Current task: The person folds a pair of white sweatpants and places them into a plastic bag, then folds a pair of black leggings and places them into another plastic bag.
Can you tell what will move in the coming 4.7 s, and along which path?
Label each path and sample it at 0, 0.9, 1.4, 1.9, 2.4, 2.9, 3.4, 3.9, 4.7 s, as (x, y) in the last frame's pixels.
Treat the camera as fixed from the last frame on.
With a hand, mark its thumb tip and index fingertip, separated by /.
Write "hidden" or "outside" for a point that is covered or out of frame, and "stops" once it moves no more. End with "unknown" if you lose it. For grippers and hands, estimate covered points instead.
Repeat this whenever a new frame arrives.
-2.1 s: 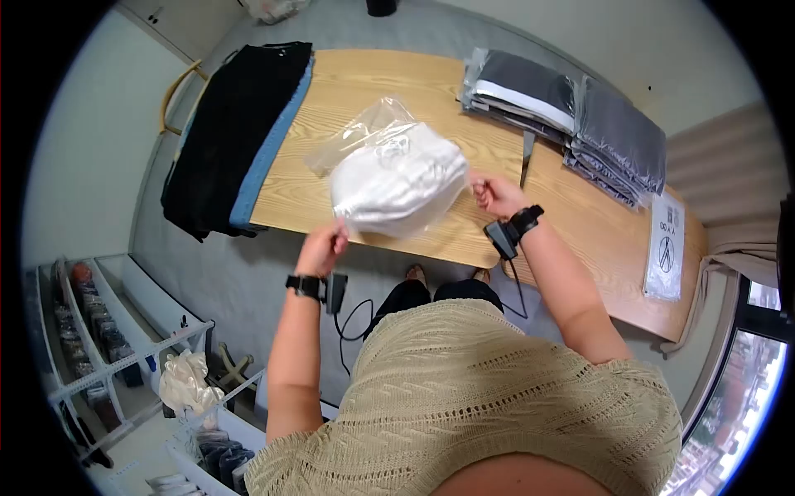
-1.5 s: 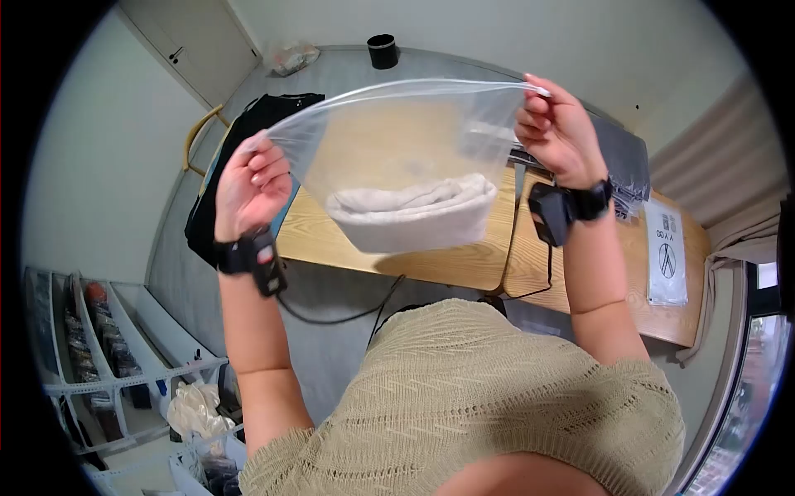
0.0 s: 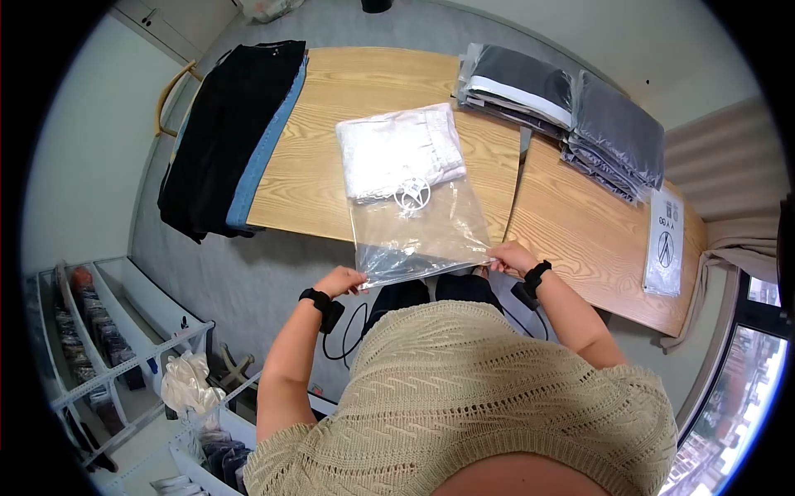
clear plastic bag with white sweatpants: (405, 180) (405, 168) (414, 187) (414, 182) (414, 178) (422, 184) (426, 194) (426, 193) (426, 183)
left hand: (366, 269)/(364, 281) (367, 193)/(365, 197) (355, 219)/(352, 220) (369, 230)/(387, 213) (365, 202)/(376, 218) (356, 199)/(373, 223) (364, 204)/(371, 228) (362, 203)/(370, 227) unknown
right hand: (489, 242)/(494, 255) (447, 172)/(444, 169) (484, 199)/(486, 192) (483, 207)/(462, 195) (485, 193)/(478, 196) (492, 201)/(492, 204) (496, 205)/(495, 214) (423, 210)/(425, 187) (431, 189)/(429, 166)

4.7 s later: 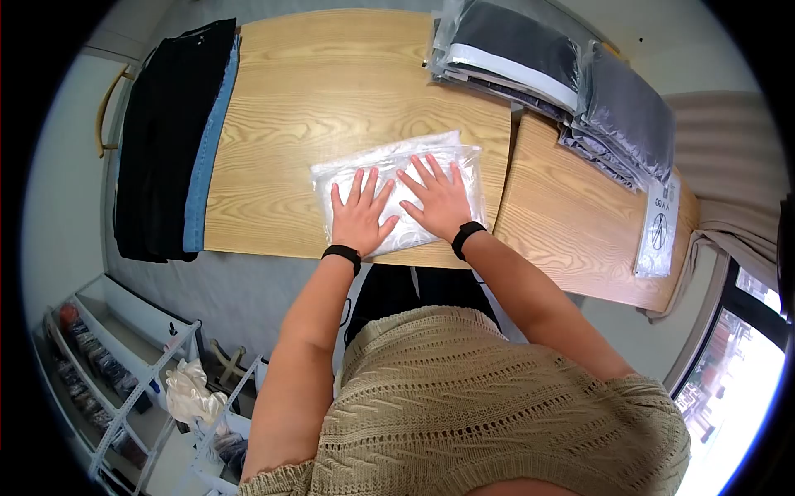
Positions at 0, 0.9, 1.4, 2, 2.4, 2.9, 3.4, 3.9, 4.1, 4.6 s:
clear plastic bag with white sweatpants: (397, 192) (397, 192) (394, 187) (394, 191) (400, 195) (413, 213) (405, 209) (396, 194) (405, 194) (412, 203)
right hand: (404, 199)/(400, 169) (402, 197)/(399, 169) (396, 205)/(392, 177) (397, 204)/(394, 175) (481, 197)/(488, 184) (492, 212)/(501, 189) (465, 213)/(474, 176) (465, 206)/(472, 180) (469, 201)/(475, 189) (427, 218)/(424, 190)

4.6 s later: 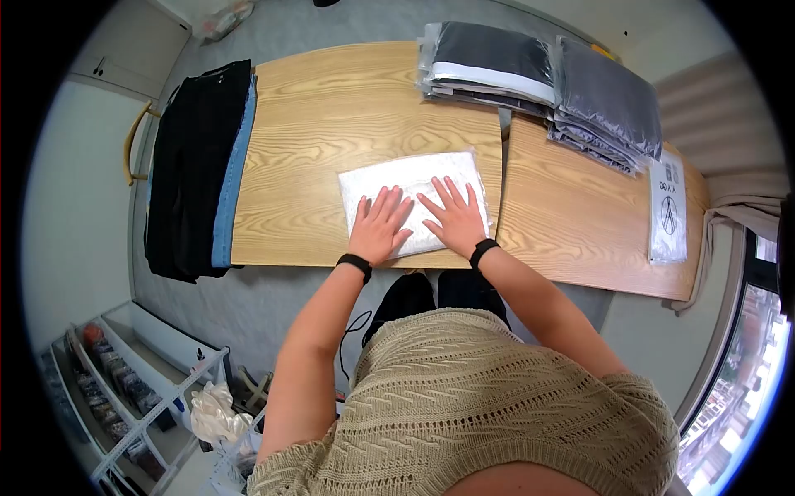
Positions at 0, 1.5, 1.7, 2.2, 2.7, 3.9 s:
clear plastic bag with white sweatpants: (414, 203) (409, 195) (410, 191) (413, 197) (413, 205) (623, 174)
left hand: (405, 225)/(403, 194) (395, 223)/(408, 197) (394, 222)/(408, 197) (394, 223)/(407, 198) (347, 219)/(349, 224) (558, 176)/(558, 157)
right hand: (429, 216)/(423, 191) (429, 205)/(422, 179) (429, 205)/(423, 179) (432, 206)/(426, 176) (472, 195)/(481, 196) (660, 221)/(658, 204)

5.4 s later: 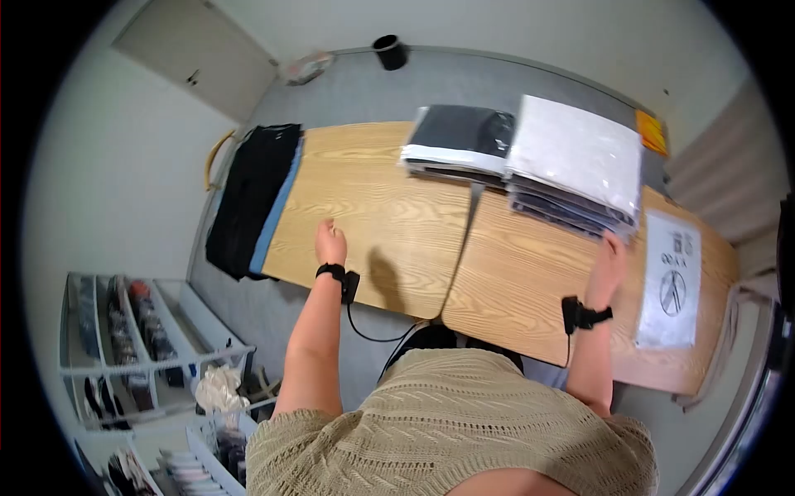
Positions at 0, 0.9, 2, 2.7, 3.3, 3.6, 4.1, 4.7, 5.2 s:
black leggings: (252, 195) (254, 195) (294, 251) (334, 256) (413, 315) (446, 403) (480, 407) (516, 403) (550, 409)
left hand: (336, 227)/(332, 218) (252, 235)/(246, 228) (310, 281)/(317, 276) (281, 221)/(280, 223) (350, 313)/(358, 304) (408, 432)/(421, 423) (424, 399)/(435, 388) (490, 393)/(488, 378) (512, 466)/(536, 452)
right hand: (605, 238)/(604, 231) (400, 241)/(403, 235) (321, 257)/(329, 254) (368, 272)/(371, 262) (443, 366)/(454, 355) (508, 427)/(548, 422) (527, 480)/(539, 474) (551, 495)/(555, 486) (511, 475)/(525, 459)

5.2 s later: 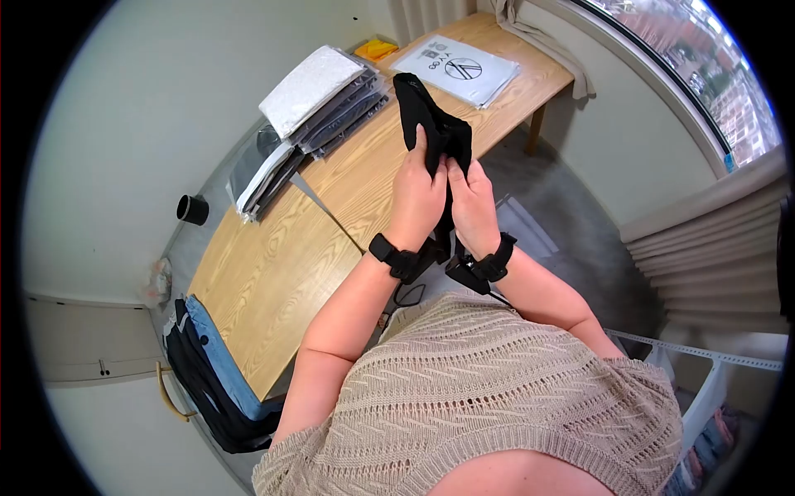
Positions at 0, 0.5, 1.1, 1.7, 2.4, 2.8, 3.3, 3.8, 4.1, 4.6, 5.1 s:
black leggings: (441, 146) (436, 154) (431, 213) (410, 199) (284, 263) (305, 272) (310, 260) (318, 242) (313, 239) (336, 209) (330, 217)
left hand: (440, 154)/(429, 129) (442, 191)/(418, 121) (412, 197)/(407, 167) (408, 183)/(399, 161) (111, 289)/(106, 280) (207, 330)/(208, 334) (238, 317)/(229, 310) (298, 311)/(297, 301) (306, 302)/(302, 291) (323, 281)/(318, 265) (329, 268)/(326, 258)
right hand: (452, 157)/(442, 144) (448, 164)/(440, 149) (450, 194)/(441, 177) (464, 217)/(463, 207) (476, 236)/(478, 231) (433, 167)/(433, 160) (395, 176)/(395, 176) (417, 145)/(434, 141) (403, 130)/(410, 131) (401, 128)/(398, 125) (349, 243)/(335, 240)

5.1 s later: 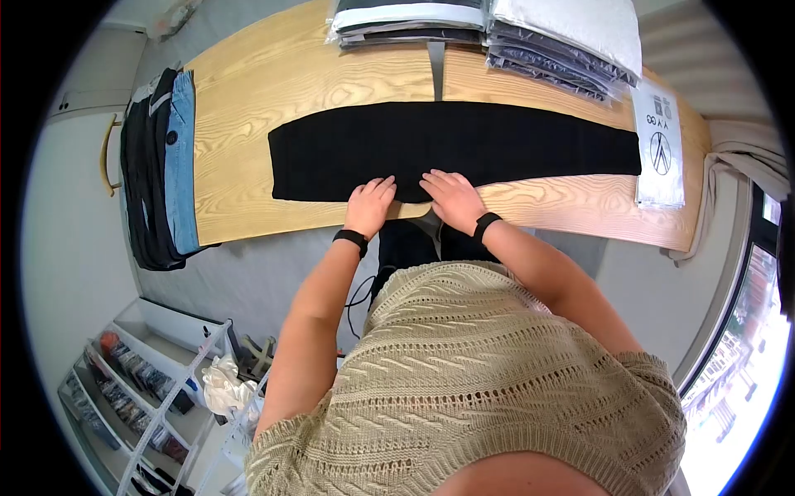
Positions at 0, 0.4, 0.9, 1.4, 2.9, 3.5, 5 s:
black leggings: (441, 146) (430, 154) (429, 148) (429, 145) (484, 148) (491, 150) (452, 149)
left hand: (387, 196)/(394, 182) (357, 208)/(362, 193) (336, 182)/(332, 184) (339, 180)/(332, 186) (399, 203)/(406, 167) (401, 206)/(412, 169) unknown
right hand: (436, 199)/(424, 180) (449, 193)/(439, 181) (452, 166)/(452, 161) (412, 170)/(417, 156) (621, 151)/(614, 151) (632, 154)/(627, 155) (576, 160)/(585, 154)

